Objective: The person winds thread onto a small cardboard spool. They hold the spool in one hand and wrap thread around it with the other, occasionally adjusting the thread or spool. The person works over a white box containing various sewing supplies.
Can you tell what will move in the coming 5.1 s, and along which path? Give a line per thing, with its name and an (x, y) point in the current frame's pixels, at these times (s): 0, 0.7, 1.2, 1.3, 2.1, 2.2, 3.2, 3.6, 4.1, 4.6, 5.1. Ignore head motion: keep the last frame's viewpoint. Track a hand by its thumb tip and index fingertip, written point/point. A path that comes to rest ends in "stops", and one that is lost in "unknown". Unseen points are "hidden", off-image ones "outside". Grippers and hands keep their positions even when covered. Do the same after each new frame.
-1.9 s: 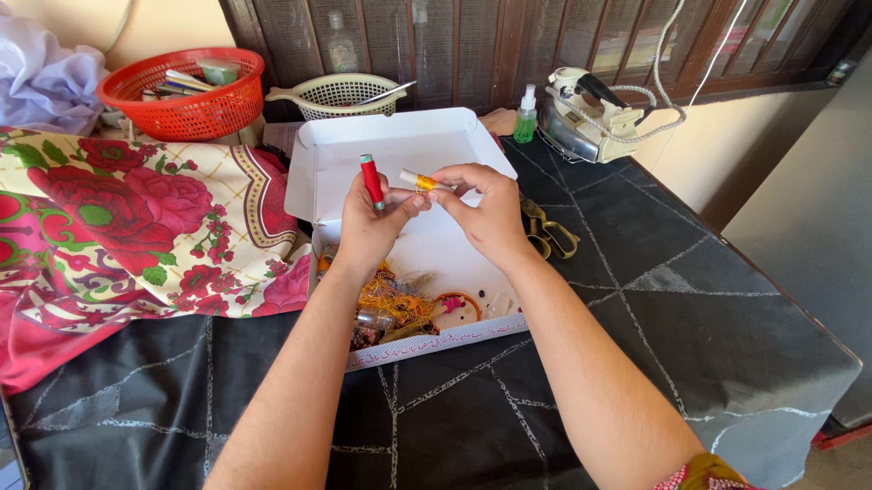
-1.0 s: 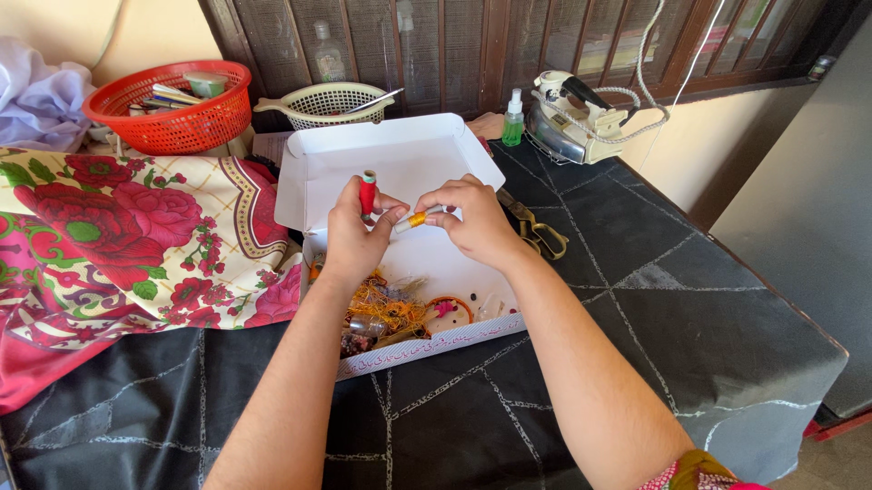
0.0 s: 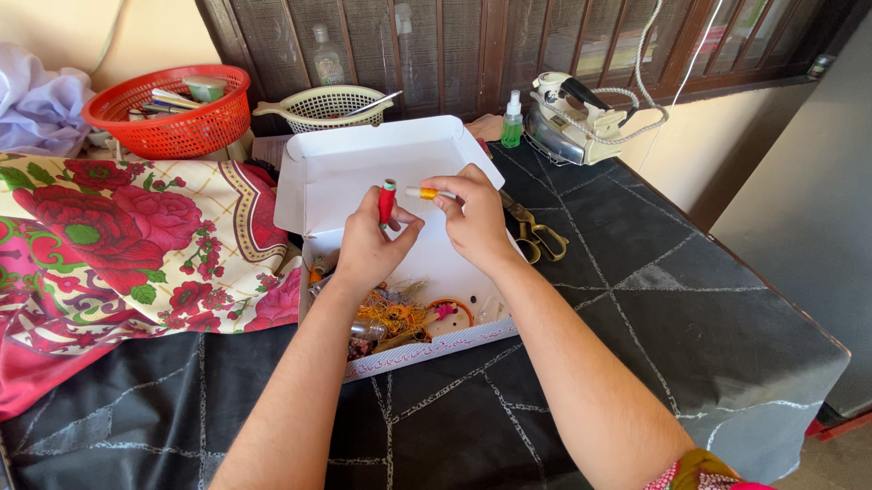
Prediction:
red thread spool: (387, 203) (367, 195) (369, 200) (367, 199) (351, 193) (352, 194) (371, 191) (410, 162) (438, 176) (447, 175) (454, 174)
yellow thread spool: (428, 195) (420, 218) (413, 212) (410, 212) (411, 198) (412, 201) (422, 209) (449, 195) (470, 199) (479, 199) (498, 204)
left hand: (419, 225)/(397, 212) (403, 208)/(383, 201) (405, 222)/(386, 211) (403, 221)/(382, 210) (393, 201)/(369, 199) (398, 206)/(371, 200) (417, 212)/(387, 199) (445, 198)/(418, 179) (463, 203)/(439, 189) (470, 207)/(440, 188) (460, 163)/(456, 201)
right hand: (437, 200)/(423, 182) (425, 225)/(412, 212) (420, 217)/(398, 200) (418, 217)/(398, 202) (415, 209)/(406, 190) (413, 213)/(407, 195) (433, 217)/(427, 193) (458, 195)/(459, 185) (484, 166)/(486, 158) (484, 169)/(487, 159) (491, 172)/(495, 164)

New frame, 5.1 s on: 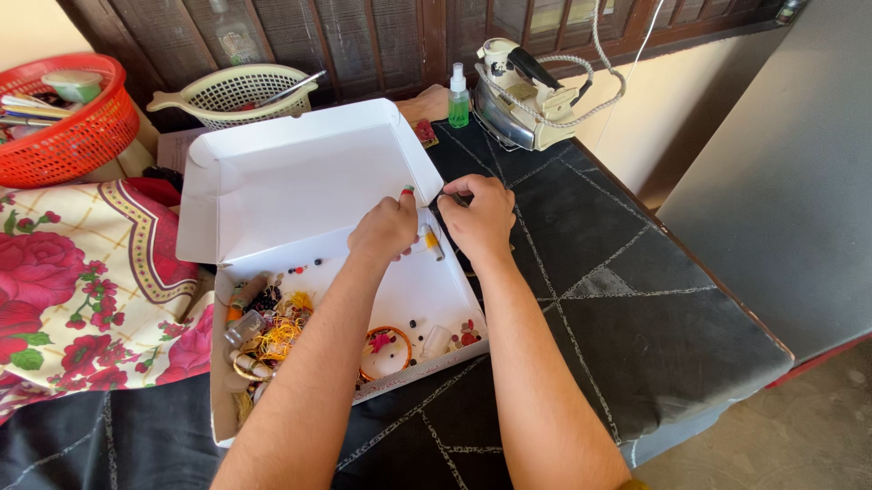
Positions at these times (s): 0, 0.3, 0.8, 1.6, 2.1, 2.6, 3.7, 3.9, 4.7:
red thread spool: (407, 199) (415, 223) (434, 257) (447, 253) stops
white cardboard spool with dark thread: hidden hidden hidden hidden hidden (345, 285) (315, 295) (307, 299) (332, 282)
tangle of yellow-orange thread: (281, 333) (281, 333) (281, 333) (281, 333) (281, 333) (331, 321) (295, 319) (289, 319) (283, 321)
left hand: (409, 193)/(410, 230) (419, 224)/(401, 239) (431, 248)/(417, 263) (391, 206)/(385, 210) (345, 247)/(341, 248) (331, 262)/(335, 275) (282, 275)/(294, 264) (288, 271)/(296, 264) (244, 266)/(262, 288)
right hand: (443, 201)/(448, 191) (448, 202)/(452, 195) (451, 203)/(457, 195) (445, 207)/(453, 198) (342, 300)/(355, 297) (342, 289)/(342, 286) (337, 279)/(330, 270) (329, 280)/(324, 280) (348, 254)/(346, 255)

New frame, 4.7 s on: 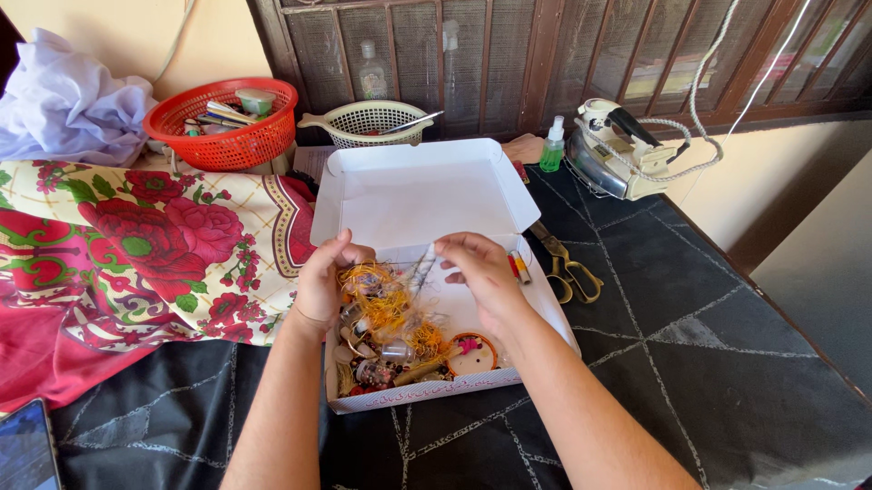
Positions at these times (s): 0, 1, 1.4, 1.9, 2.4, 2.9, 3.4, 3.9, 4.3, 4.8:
white cardboard spool with dark thread: (421, 271) (446, 215) (431, 229) (408, 242) (418, 237) (423, 248) (409, 227) (402, 222) (394, 222) (389, 217)
tangle of yellow-orange thread: (380, 298) (395, 328) stops
left hand: (345, 246)/(355, 270) (409, 240)/(414, 225) (404, 236)/(408, 223) (425, 249)/(422, 234) (416, 247)/(412, 230) (424, 256)/(419, 238) (405, 239)/(398, 224) (399, 234)/(388, 219) (393, 233)/(382, 215) (388, 226)/(382, 217)
right hand: (440, 247)/(436, 248) (478, 223)/(470, 211) (459, 234)/(450, 217) (441, 248)/(436, 232) (447, 242)/(442, 221) (440, 251)/(433, 232) (433, 246)/(417, 250) (414, 265)/(406, 271) (414, 269)/(411, 282) (423, 259)/(420, 238)

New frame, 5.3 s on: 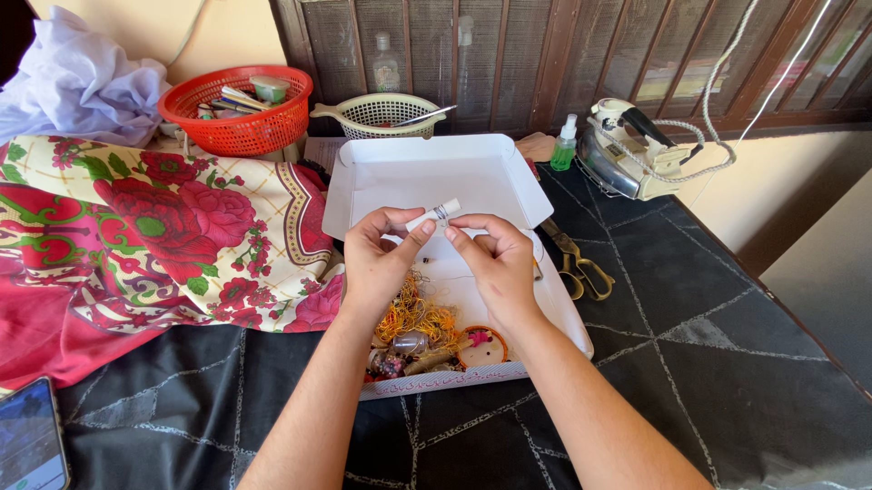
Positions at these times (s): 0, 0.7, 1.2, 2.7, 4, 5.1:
white cardboard spool with dark thread: (433, 215) (416, 209) (411, 213) (415, 209) (448, 259) (444, 227)
left hand: (430, 226)/(423, 218) (416, 219)/(403, 208) (414, 223)/(409, 205) (411, 216)/(417, 217) (444, 263)/(448, 258) (429, 228)/(440, 239)
right hand: (449, 233)/(448, 224) (446, 241)/(446, 236) (454, 238)/(454, 232) (439, 254)/(439, 251) (461, 240)/(462, 238) (451, 240)/(452, 238)

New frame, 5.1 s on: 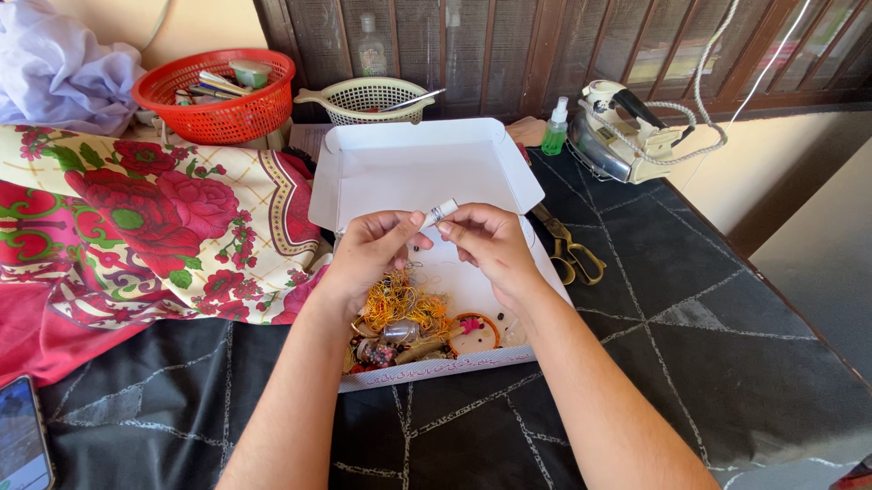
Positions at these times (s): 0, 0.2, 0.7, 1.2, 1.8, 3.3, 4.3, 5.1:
white cardboard spool with dark thread: (435, 215) (440, 225) (447, 257) (425, 220) (419, 215) (408, 216) (409, 208) (412, 209)
left hand: (419, 217)/(430, 227) (423, 227)/(431, 233) (437, 259)/(441, 257) (419, 227)/(420, 226) (401, 207)/(419, 236) (389, 200)/(396, 243) (393, 195)/(399, 238) (399, 203)/(397, 235)
right hand: (441, 228)/(442, 226) (449, 229)/(445, 221) (449, 231)/(448, 225) (439, 235)/(439, 229) (438, 234)/(437, 230) (416, 246)/(427, 242) (424, 252)/(416, 244) (420, 239)/(423, 237)

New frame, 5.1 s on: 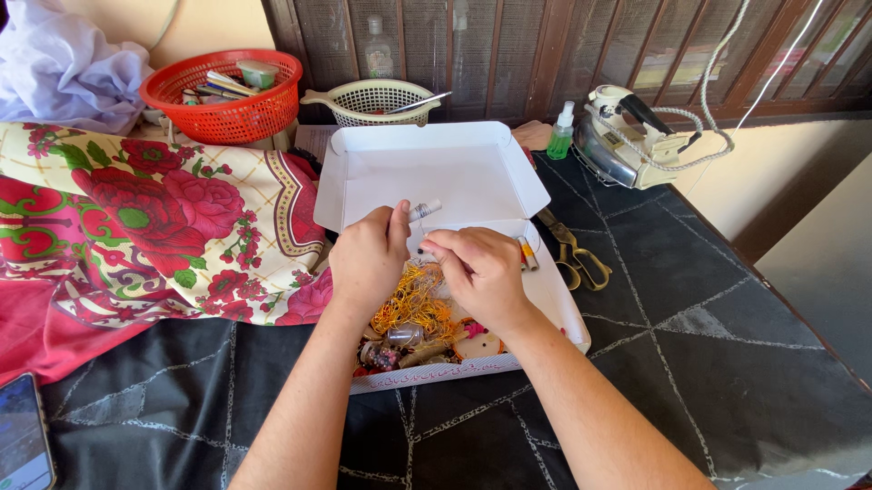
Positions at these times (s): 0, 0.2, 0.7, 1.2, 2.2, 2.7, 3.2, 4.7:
left hand: (406, 206)/(403, 237) (394, 200)/(401, 237) (386, 194)/(404, 231) (384, 192)/(402, 229) (381, 191)/(399, 228) (385, 191)/(401, 228) (380, 192)/(398, 230) (394, 198)/(403, 254)

